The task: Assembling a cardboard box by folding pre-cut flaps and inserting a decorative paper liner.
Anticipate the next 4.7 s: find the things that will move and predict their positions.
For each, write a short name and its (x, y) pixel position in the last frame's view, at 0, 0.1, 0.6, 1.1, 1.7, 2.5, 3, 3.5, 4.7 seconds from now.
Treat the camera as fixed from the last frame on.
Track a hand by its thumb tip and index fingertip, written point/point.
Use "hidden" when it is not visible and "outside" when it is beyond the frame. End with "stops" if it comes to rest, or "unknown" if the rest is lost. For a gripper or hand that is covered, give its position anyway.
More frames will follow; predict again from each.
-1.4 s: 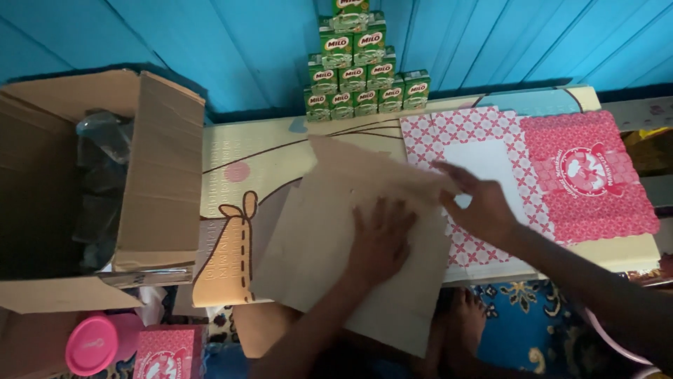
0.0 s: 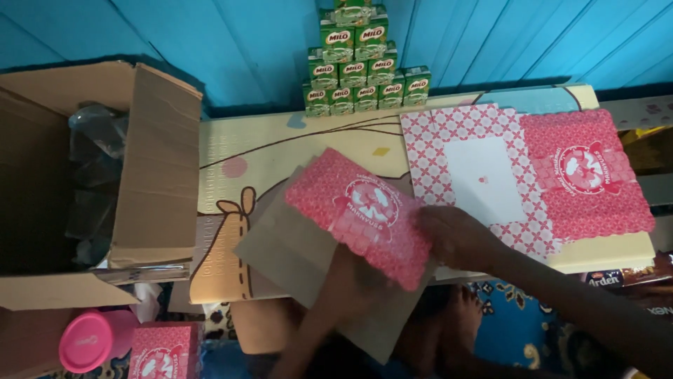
pink printed cardboard box blank with brown inside: (345, 240) (342, 245) (338, 256) (351, 259) (348, 261) (344, 265) (341, 264) (336, 263) (325, 258)
left hand: (381, 286)/(365, 239) (375, 299)/(356, 251) (350, 288)/(349, 277) (367, 302)/(363, 288) (367, 292)/(366, 291) (362, 288)/(360, 270) (360, 286)/(358, 274) (353, 285)/(353, 271) (343, 280)/(343, 262)
right hand: (421, 240)/(415, 227) (423, 247)/(409, 233) (401, 207)/(395, 195) (377, 183)/(377, 183) (377, 182)/(375, 196) (380, 202)/(379, 202) (380, 201)/(381, 218) (383, 207)/(392, 229) (391, 213)/(400, 234)

